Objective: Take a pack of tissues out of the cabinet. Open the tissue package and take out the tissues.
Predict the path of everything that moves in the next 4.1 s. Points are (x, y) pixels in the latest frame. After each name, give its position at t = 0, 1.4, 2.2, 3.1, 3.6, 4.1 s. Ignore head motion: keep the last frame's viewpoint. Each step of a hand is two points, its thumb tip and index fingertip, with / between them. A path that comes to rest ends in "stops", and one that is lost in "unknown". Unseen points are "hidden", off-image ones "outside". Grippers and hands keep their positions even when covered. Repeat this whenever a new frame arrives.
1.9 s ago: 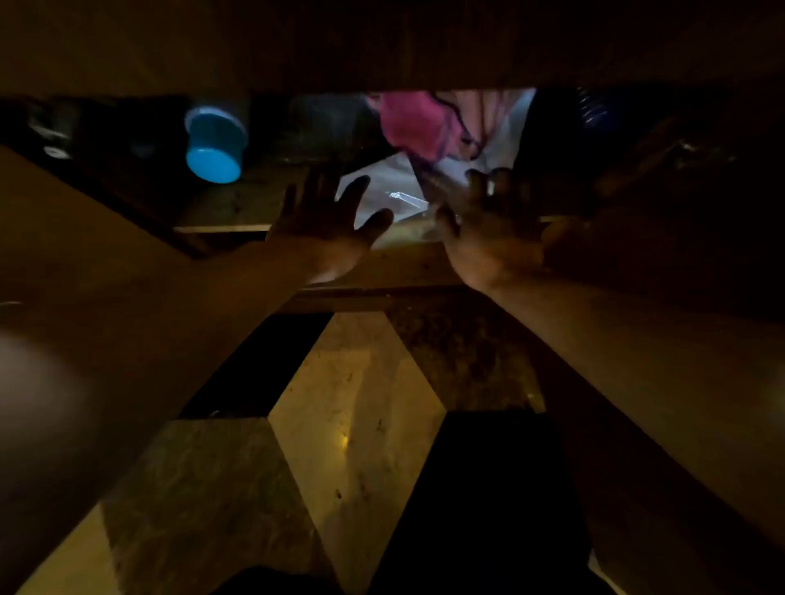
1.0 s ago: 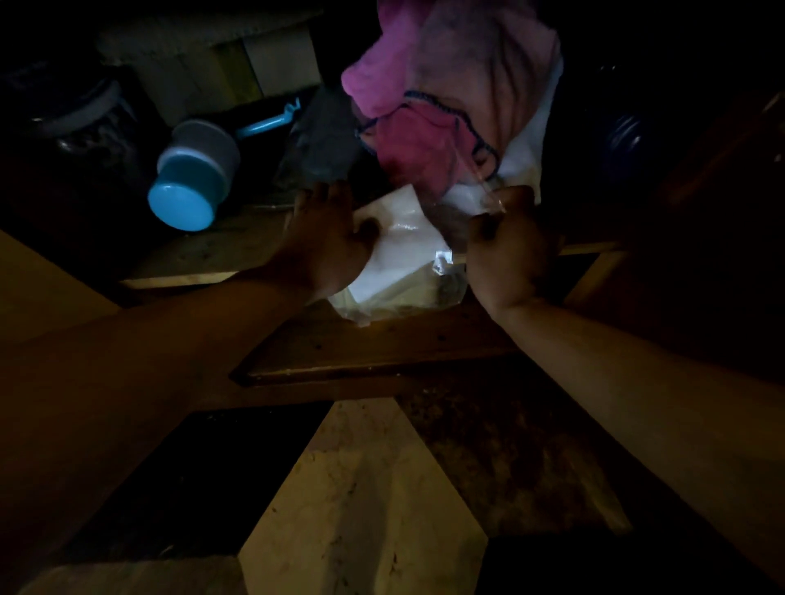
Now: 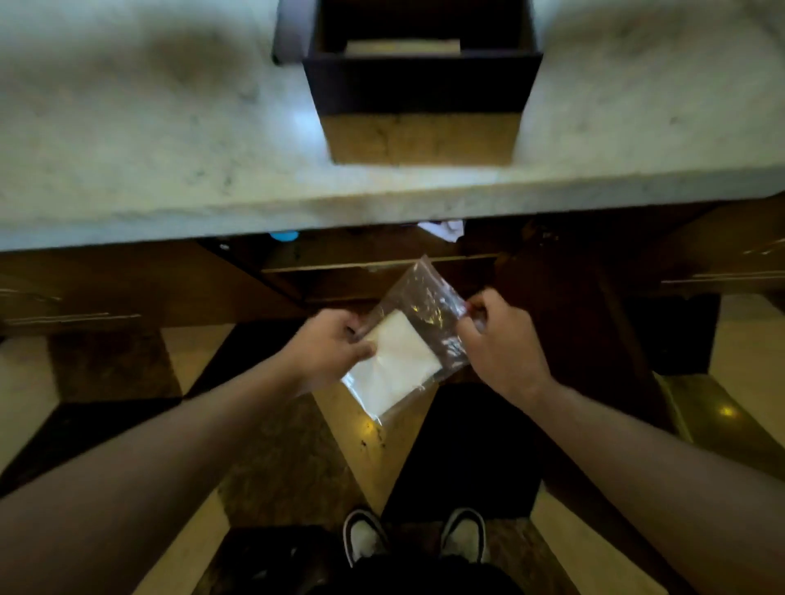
clear plastic zip bag: (405, 337) outside outside outside outside outside
stack of white tissues: (391, 363) (177, 35) outside outside outside outside
left hand: (376, 343)/(371, 340) (164, 56)/(154, 70) outside outside outside outside
right hand: (465, 316)/(466, 316) outside outside outside outside outside

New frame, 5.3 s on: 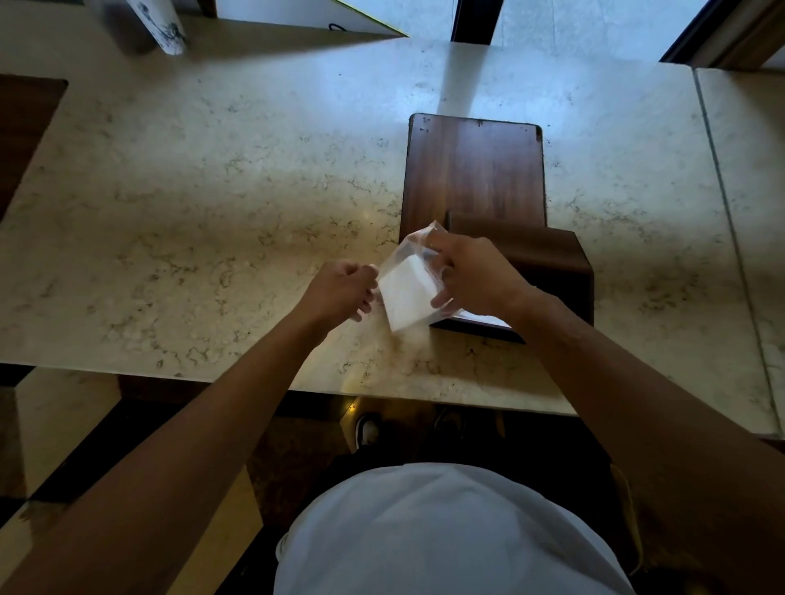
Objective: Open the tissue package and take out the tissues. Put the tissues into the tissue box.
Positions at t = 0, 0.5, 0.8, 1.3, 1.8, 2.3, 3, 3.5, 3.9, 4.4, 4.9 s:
clear plastic zip bag: (412, 280) (429, 263) (431, 283) (436, 302) (422, 304) (413, 296) (338, 286) (354, 290) (359, 300) (367, 293) (367, 293)
stack of white tissues: (407, 293) (407, 273) (402, 292) (412, 306) (406, 311) (418, 290) (472, 269) (450, 281) (440, 292) (425, 295) (443, 313)
left hand: (374, 264)/(378, 287) (375, 260)/(378, 267) (395, 280)/(401, 271) (410, 288)/(418, 276) (406, 291)/(409, 284) (377, 285)/(383, 288) (317, 287)/(317, 285) (355, 307)/(352, 312) (366, 337)/(368, 343) (370, 254)/(409, 302) (433, 293)/(437, 287)
right hand: (439, 282)/(416, 242) (462, 266)/(455, 216) (475, 276)/(469, 254) (464, 299)/(456, 295) (441, 306)/(435, 295) (452, 281)/(447, 277) (503, 263)/(500, 258) (482, 276)/(477, 273) (470, 285)/(466, 279) (459, 289)/(454, 280) (474, 309)/(472, 300)

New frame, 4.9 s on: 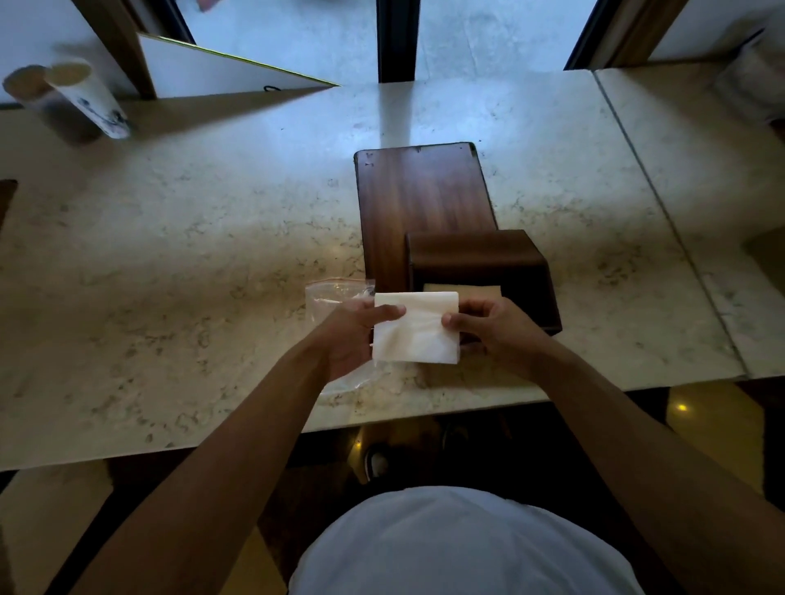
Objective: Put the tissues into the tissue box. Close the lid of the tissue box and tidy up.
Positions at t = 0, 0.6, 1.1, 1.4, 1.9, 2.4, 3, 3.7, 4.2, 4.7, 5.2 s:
stack of white tissues: (416, 328) (474, 291) (472, 302) (471, 304) (472, 303) (471, 303) (471, 303) hidden hidden hidden (473, 270)
left hand: (403, 311)/(406, 305) (441, 275)/(434, 285) (449, 283)/(434, 289) (442, 303)/(437, 298) (441, 301)/(436, 300) (412, 250)/(411, 252) (403, 251)/(400, 242) (405, 288)/(397, 279) (404, 294)/(395, 288) (420, 259)/(403, 293) (399, 282)/(386, 274)
right hand: (444, 317)/(441, 310) (505, 282)/(500, 278) (500, 300)/(496, 294) (499, 304)/(495, 297) (498, 299)/(504, 291) (545, 246)/(541, 250) (539, 248)/(537, 238) (549, 279)/(545, 271) (545, 267)/(534, 270) (541, 245)/(533, 285) (546, 260)/(542, 260)

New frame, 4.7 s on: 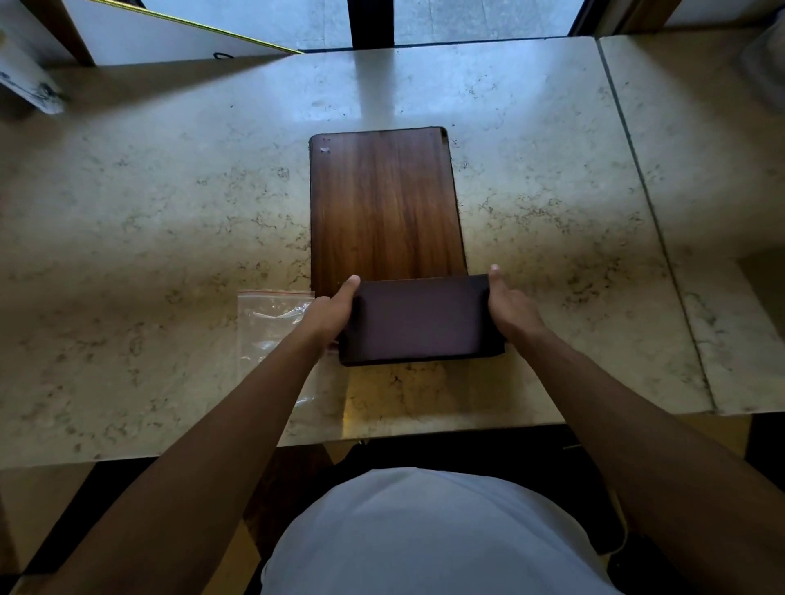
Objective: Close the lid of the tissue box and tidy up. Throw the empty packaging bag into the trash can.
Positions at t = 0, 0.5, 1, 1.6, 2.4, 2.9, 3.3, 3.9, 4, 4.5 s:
clear plastic zip bag: (272, 341) (272, 341) (272, 341) (272, 341) (272, 341) (272, 341) (272, 341) (272, 341) (269, 351) (253, 364)
stack of white tissues: hidden (408, 294) (403, 330) (396, 332) stops
dark brown tissue box with flap lid: (421, 320) (412, 301) (406, 334) (399, 334) stops
left hand: (356, 275)/(347, 305) (326, 304)/(316, 292) (326, 350)/(317, 322) (319, 346)/(312, 319) (319, 346)/(313, 318) (298, 319)/(292, 295) (236, 325)/(230, 305) (236, 360)/(236, 352) (233, 360)/(240, 360) (227, 376)/(230, 367)
right hand: (494, 263)/(491, 301) (493, 285)/(492, 282) (476, 330)/(486, 311) (469, 333)/(479, 314) (469, 333)/(476, 314) (452, 311)/(469, 282) (349, 294)/(358, 262) (260, 356)/(284, 338) (257, 361)/(284, 340) (272, 347)/(288, 323)

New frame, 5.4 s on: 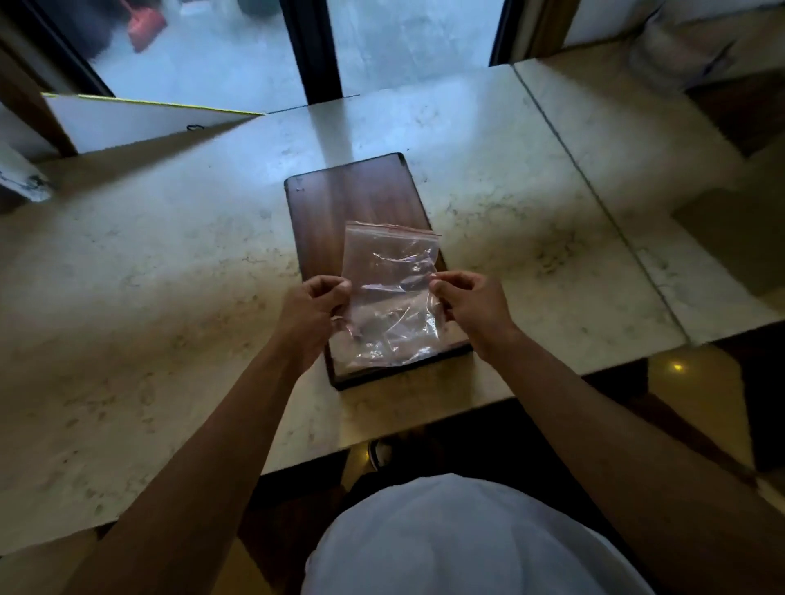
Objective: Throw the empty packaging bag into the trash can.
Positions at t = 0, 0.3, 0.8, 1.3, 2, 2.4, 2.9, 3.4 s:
clear plastic zip bag: (390, 294) (539, 304) (776, 387) outside (696, 492) (625, 480) (609, 476) (593, 473)
left hand: (349, 287)/(352, 289) (500, 289)/(501, 292) (701, 360)/(730, 363) (784, 414)/outside (681, 468)/(677, 466) (616, 460)/(616, 462) unknown
right hand: (430, 286)/(428, 283) (590, 304)/(587, 297) outside outside (720, 515)/(729, 516) (639, 496)/(641, 493) unknown

